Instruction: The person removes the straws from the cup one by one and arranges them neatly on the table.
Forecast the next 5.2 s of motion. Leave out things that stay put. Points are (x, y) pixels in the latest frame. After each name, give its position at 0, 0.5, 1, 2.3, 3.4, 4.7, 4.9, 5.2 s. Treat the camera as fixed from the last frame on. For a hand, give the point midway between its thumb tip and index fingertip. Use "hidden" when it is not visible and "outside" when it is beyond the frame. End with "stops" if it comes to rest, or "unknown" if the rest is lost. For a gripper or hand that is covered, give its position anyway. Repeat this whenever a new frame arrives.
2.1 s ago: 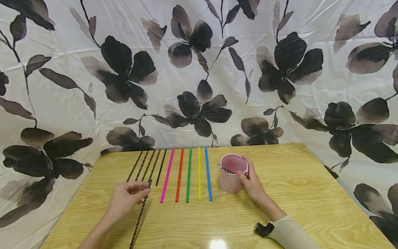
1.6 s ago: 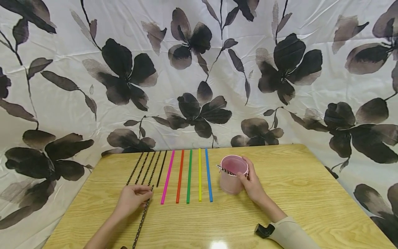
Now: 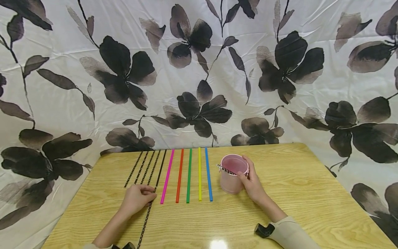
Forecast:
black straw with gold dots: hidden hidden hidden hidden (228, 170) (164, 155) (154, 162) (146, 173)
left hand: (151, 191) (152, 191) (152, 192) (199, 167) (216, 166) (147, 147) (136, 149) (129, 155)

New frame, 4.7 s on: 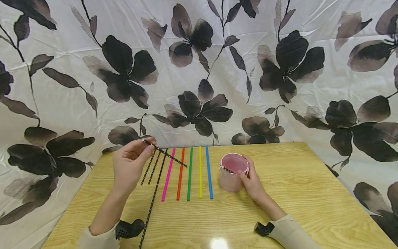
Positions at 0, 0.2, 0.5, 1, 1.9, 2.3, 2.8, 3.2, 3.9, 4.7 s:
black straw with gold dots: (165, 153) (155, 160) (148, 170) (135, 190) (132, 199) (135, 203) (136, 209) (137, 213) stops
left hand: (148, 144) (138, 146) (130, 153) (129, 165) (134, 170) (139, 176) (142, 184) (143, 187) stops

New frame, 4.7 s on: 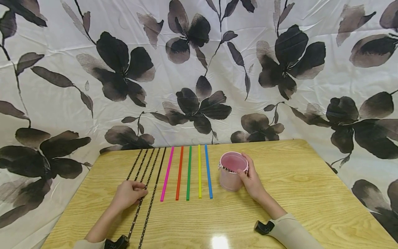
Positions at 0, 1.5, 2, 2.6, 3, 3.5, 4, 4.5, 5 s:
black straw with gold dots: hidden hidden hidden (229, 169) (222, 162) (198, 152) (178, 166) (155, 181) (135, 202)
left hand: (142, 187) (199, 167) (217, 168) (220, 166) (211, 157) (184, 140) (167, 144) (148, 156) (138, 174)

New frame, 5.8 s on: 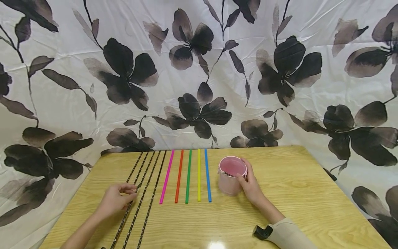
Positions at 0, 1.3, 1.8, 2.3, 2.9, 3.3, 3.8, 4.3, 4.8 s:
left hand: (133, 190) (134, 193) (134, 192) (135, 193) (135, 192) (139, 180) (185, 167) (214, 167) (222, 172)

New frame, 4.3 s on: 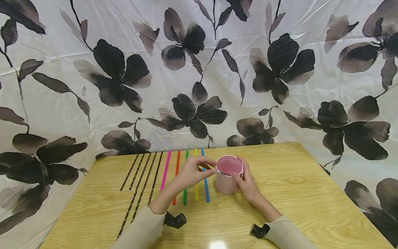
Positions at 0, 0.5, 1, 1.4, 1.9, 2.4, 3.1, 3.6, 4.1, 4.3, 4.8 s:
black and white striped straw: hidden hidden (224, 171) (220, 162) (179, 147) (133, 168) (108, 202) (113, 213) (116, 218) (116, 219) (116, 222)
left hand: (210, 167) (218, 172) (217, 168) (208, 151) (163, 130) (126, 148) (112, 174) (117, 187) (121, 193) (122, 194) (123, 197)

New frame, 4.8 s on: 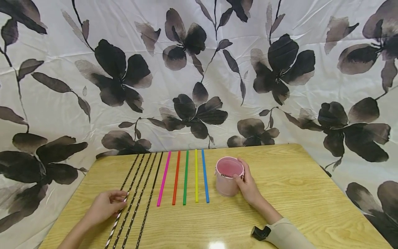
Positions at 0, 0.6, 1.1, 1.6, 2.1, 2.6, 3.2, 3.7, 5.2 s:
left hand: (123, 197) (125, 197) (125, 196) (125, 196) (124, 195) (125, 197) (127, 191) (178, 173) (219, 172)

